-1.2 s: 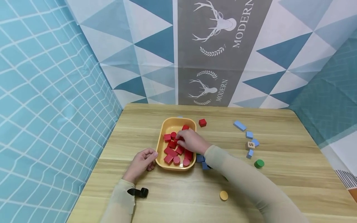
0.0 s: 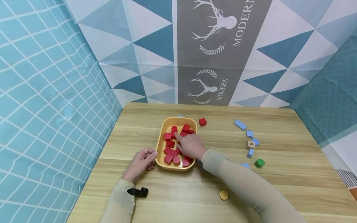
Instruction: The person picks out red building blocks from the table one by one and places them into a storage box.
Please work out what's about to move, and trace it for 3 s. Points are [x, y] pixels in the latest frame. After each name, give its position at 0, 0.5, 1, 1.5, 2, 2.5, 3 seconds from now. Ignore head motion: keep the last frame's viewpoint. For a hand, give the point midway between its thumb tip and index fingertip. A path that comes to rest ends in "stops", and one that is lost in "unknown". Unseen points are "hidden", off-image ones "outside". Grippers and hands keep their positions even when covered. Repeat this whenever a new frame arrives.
red cube block: [202, 122] [202, 124] [202, 125] [202, 120] [182, 145] [181, 145] hidden
right hand: [172, 141] [193, 117] [199, 129] [195, 123] [177, 147] [177, 147] unknown

